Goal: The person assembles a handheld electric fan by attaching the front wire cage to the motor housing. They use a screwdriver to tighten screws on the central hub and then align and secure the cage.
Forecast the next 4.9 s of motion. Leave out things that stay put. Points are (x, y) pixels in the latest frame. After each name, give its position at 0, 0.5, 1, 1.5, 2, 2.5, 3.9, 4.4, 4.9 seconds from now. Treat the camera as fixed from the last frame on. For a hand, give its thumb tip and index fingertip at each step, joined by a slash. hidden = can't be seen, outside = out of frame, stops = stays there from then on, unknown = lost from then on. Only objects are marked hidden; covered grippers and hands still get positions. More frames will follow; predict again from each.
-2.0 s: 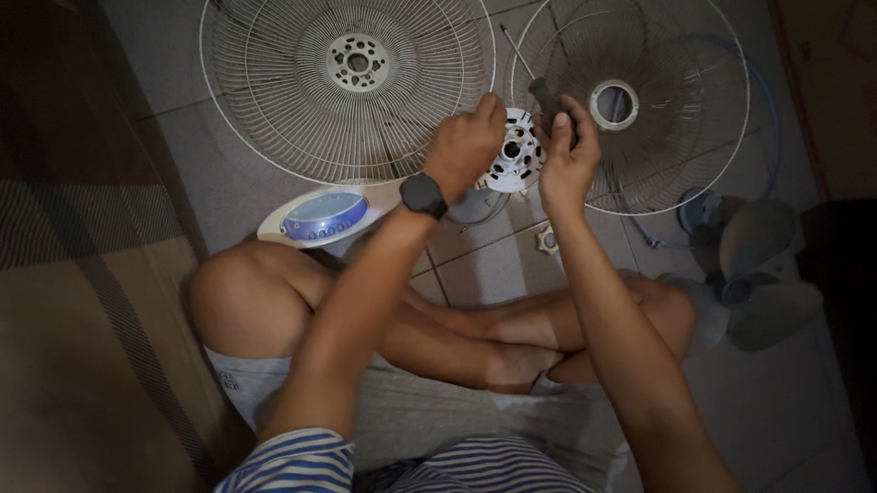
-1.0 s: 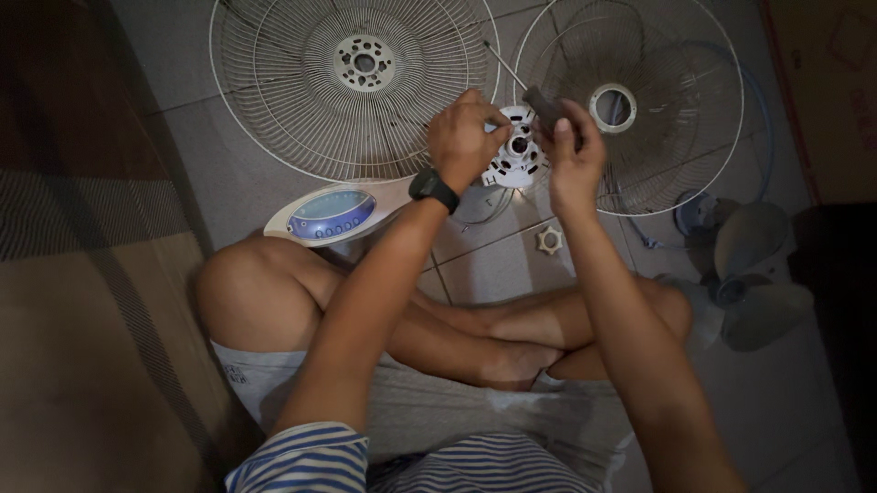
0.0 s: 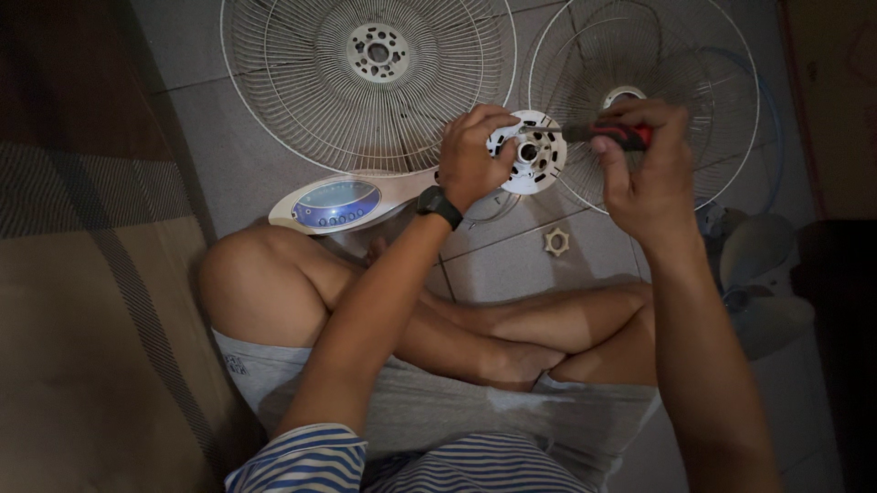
red and black screwdriver: (586, 133) (582, 136) (557, 128) (557, 128) (560, 129) (549, 125) (558, 121) (546, 116) (551, 113)
left hand: (512, 141)/(515, 124) (516, 138)/(517, 129) (519, 139)/(519, 129) (518, 139)/(518, 126) (504, 145)/(514, 117) (505, 145)/(512, 114) (511, 142)/(510, 107) stops
right hand: (598, 137)/(630, 123) (590, 140)/(626, 125) (573, 144)/(581, 124) (562, 143)/(588, 120) (562, 147)/(583, 117) (548, 138)/(572, 112) (579, 137)/(577, 117) (550, 129)/(578, 119) (572, 117)/(561, 108)

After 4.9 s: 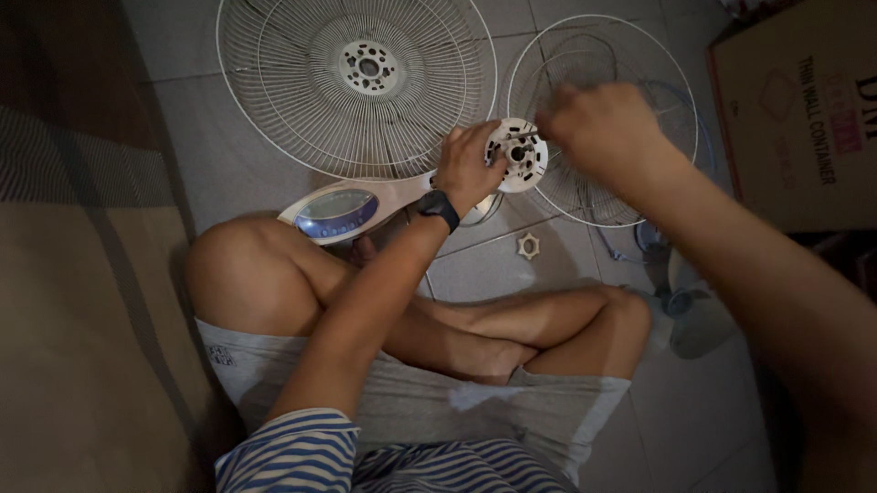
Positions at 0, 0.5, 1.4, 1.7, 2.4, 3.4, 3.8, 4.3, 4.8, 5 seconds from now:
red and black screwdriver: (540, 131) (543, 133) (543, 131) (526, 135) (541, 123) (541, 124) (531, 126) (534, 127) (604, 142) (645, 209)
white fan body with motor housing and blue panel: (514, 156) (512, 160) (511, 159) (512, 161) (511, 160) (511, 162) (512, 162) (509, 161) (510, 163) (529, 167)
left hand: (500, 156)/(497, 121) (499, 156)/(496, 125) (499, 154)/(496, 124) (499, 155)/(495, 124) (499, 156)/(493, 125) (499, 155)/(494, 126) (499, 156)/(494, 127) (498, 154)/(491, 126) (497, 151)/(485, 120) (496, 189)/(480, 193)
right hand: (559, 136)/(549, 128) (542, 129)/(574, 116) (549, 139)/(570, 98) (537, 156)/(535, 135) (562, 141)/(563, 112) (543, 112)/(579, 98) (529, 128)/(560, 111) (537, 107)/(584, 110) (631, 137)/(650, 157) (683, 228)/(667, 235)

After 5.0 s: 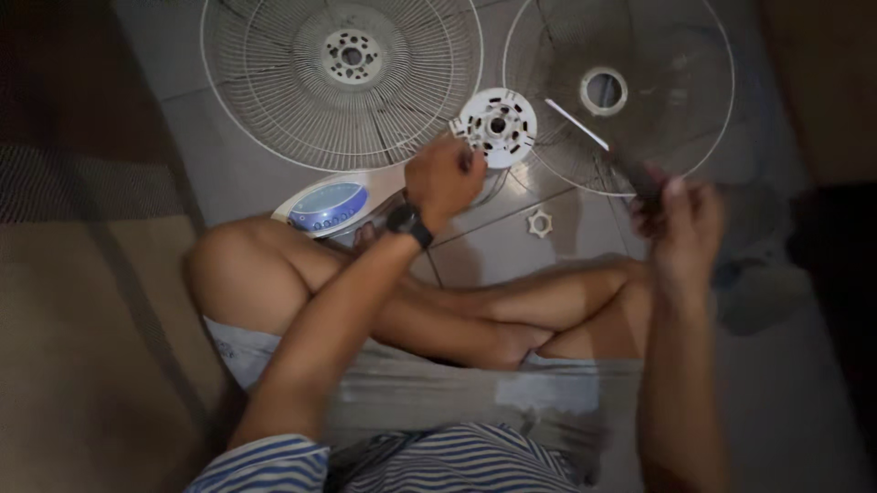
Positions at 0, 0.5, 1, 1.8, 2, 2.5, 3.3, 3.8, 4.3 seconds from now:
red and black screwdriver: (619, 162) (585, 247) (571, 254) (587, 262) (581, 257) (492, 239) stops
small metal screw: hidden hidden hidden (540, 208) (528, 201) (513, 101) (532, 102) (544, 126) (535, 139)
left hand: (478, 157)/(464, 164) (488, 184)/(480, 186) (521, 202)/(518, 189) (532, 207)/(543, 198) (509, 194)/(524, 188) (506, 101)/(508, 90) (529, 105)/(531, 98) (531, 130)/(495, 64) (510, 177)/(487, 93)
right hand: (674, 181)/(660, 190) (585, 281)/(584, 257) (578, 282)/(586, 266) (598, 288)/(610, 271) (591, 283)/(602, 264) (507, 249)/(504, 236) (538, 112)/(536, 81) (546, 128)/(552, 115) (544, 146)/(543, 132)

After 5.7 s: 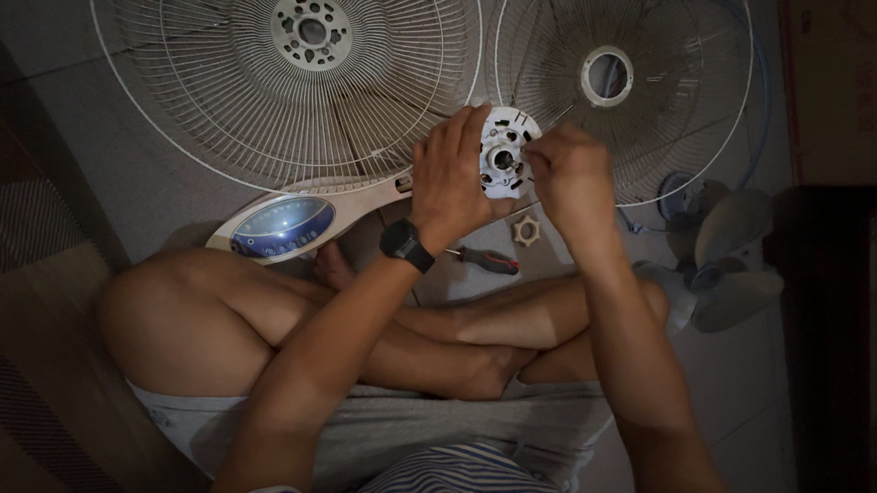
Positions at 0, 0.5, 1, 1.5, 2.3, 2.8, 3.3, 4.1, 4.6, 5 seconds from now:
red and black screwdriver: (473, 256) (473, 256) (473, 256) (473, 256) (575, 260) (651, 213) (617, 172) (613, 170) (607, 169) (605, 169)
left hand: (502, 200)/(483, 105) (504, 201)/(483, 104) (506, 199)/(484, 100) (512, 199)/(490, 104) (509, 198)/(515, 141) stops
right hand: (530, 154)/(531, 146) (530, 151)/(530, 144) (537, 148)/(532, 143) (523, 235)/(532, 222) (584, 278)/(597, 256) (671, 225)/(708, 204) (620, 185)/(681, 159) (618, 184)/(677, 159) (609, 183)/(666, 161) (606, 181)/(666, 160)

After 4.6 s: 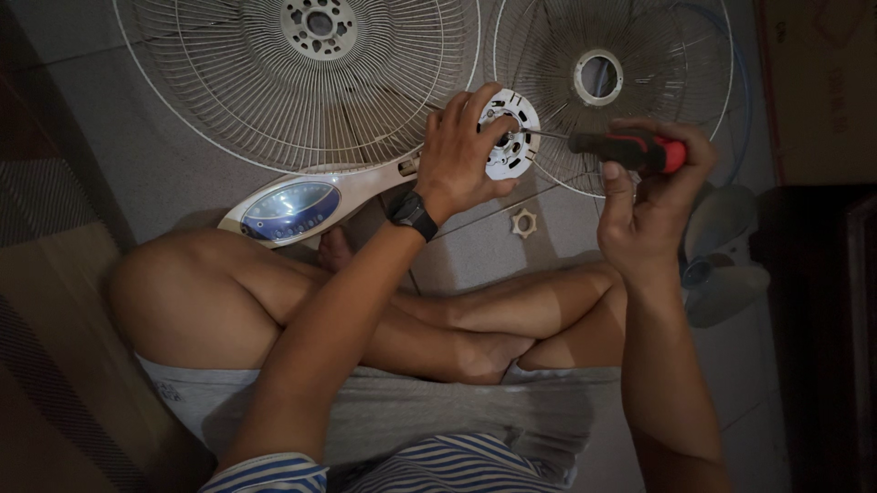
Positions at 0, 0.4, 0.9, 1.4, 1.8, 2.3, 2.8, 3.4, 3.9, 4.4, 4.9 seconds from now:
red and black screwdriver: (603, 144) (601, 145) (590, 140) (567, 133) (558, 137) (568, 134) (567, 129) (556, 126) (557, 127) (561, 134) (560, 138)
left hand: (504, 187)/(511, 129) (505, 188)/(511, 129) (503, 188)/(513, 124) (502, 184)/(512, 125) (504, 185)/(505, 104) (504, 184)/(504, 98) (505, 179)/(503, 96) (507, 183)/(503, 95) (504, 179)/(499, 92) stops
right hand: (604, 161)/(656, 136) (601, 160)/(656, 136) (592, 155)/(628, 127) (573, 137)/(613, 122) (567, 138)/(600, 134) (579, 138)/(618, 122) (576, 126)/(630, 116) (562, 125)/(614, 110) (558, 129)/(621, 118) (572, 155)/(597, 134) (573, 141)/(590, 128)

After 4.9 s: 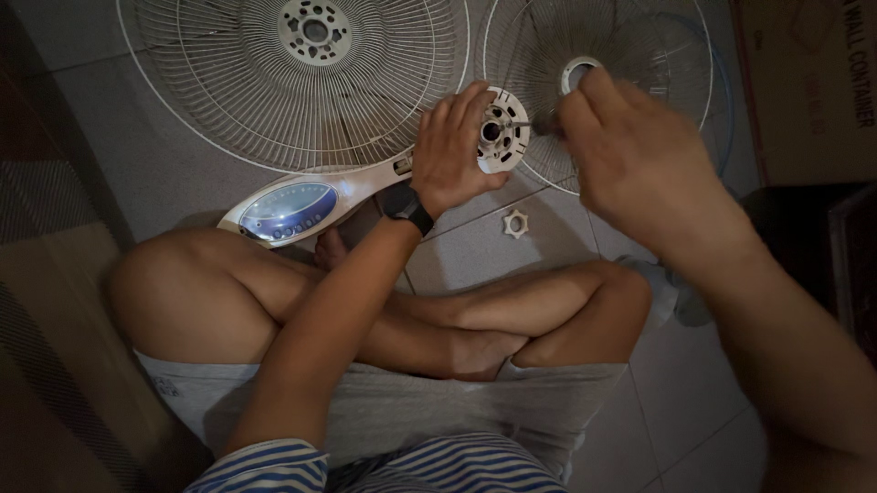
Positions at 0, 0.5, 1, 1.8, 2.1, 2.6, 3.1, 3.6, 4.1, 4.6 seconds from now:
red and black screwdriver: (545, 125) (556, 117) (548, 122) (583, 133) (589, 221) (524, 245) (503, 240) stops
small metal screw: hidden hidden hidden hidden hidden hidden hidden (515, 198) (518, 153) (510, 146)
left hand: (498, 177)/(486, 91) (499, 174)/(486, 90) (499, 175)/(485, 90) (503, 176)/(489, 87) (498, 179)/(476, 95) (445, 206)/(444, 206) (492, 201)/(482, 202) (510, 184)/(509, 196) (498, 165)/(481, 86) (496, 171)/(482, 84)
right hand: (559, 132)/(574, 117) (563, 130)/(592, 97) (539, 139)/(588, 127) (604, 129)/(646, 155) (630, 211)/(629, 225) (548, 253)/(548, 248) (522, 261)/(525, 237) (522, 196)/(527, 186) (524, 161)/(528, 147) (515, 157)/(515, 144)

